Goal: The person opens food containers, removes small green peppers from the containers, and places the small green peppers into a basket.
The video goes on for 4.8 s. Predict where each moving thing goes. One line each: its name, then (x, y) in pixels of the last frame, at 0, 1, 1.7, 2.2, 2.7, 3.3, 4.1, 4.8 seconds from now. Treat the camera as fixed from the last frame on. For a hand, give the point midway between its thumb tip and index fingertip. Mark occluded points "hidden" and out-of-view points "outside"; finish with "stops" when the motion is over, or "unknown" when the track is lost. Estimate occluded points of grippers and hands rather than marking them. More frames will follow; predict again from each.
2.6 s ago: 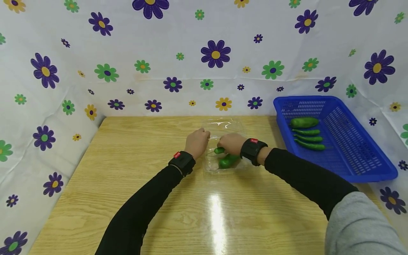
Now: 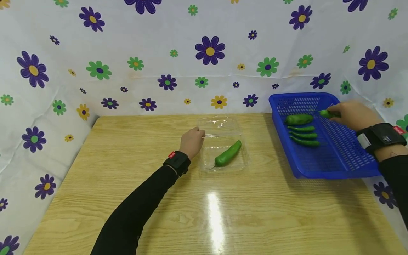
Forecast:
slender green pepper: (329, 113) (308, 136) (304, 148) stops
left hand: (198, 137) (198, 137) (198, 138) (198, 138) (198, 137) (205, 162) (201, 169) (201, 168)
right hand: (313, 117) (294, 142) (292, 147) (290, 148) (290, 147) (293, 141) (236, 139) (219, 156)

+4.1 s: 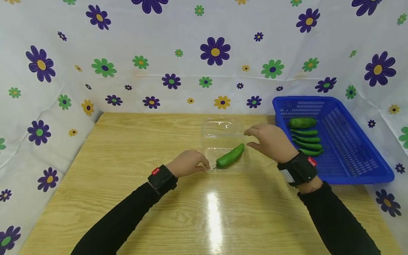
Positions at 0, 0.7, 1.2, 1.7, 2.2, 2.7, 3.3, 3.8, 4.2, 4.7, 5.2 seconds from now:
large green pepper with stem: (231, 157) (229, 159) (229, 160) (229, 160) (229, 160) (229, 161) (229, 161) (229, 157) (230, 153) (239, 143) (266, 133)
right hand: (238, 139) (220, 156) (219, 159) (219, 159) (220, 160) (217, 160) (216, 161) (217, 156) (219, 151) (227, 140) (253, 131)

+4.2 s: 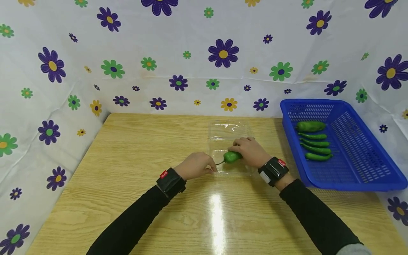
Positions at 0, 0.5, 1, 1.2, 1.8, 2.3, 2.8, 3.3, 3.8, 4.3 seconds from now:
large green pepper with stem: (237, 155) (246, 145) (274, 136) (290, 133) (322, 139) (329, 149) (330, 157) (328, 161) (324, 165) hidden
right hand: (225, 153) (234, 142) (261, 134) (275, 132) (306, 139) (314, 148) (316, 156) (314, 163) (311, 165) unknown

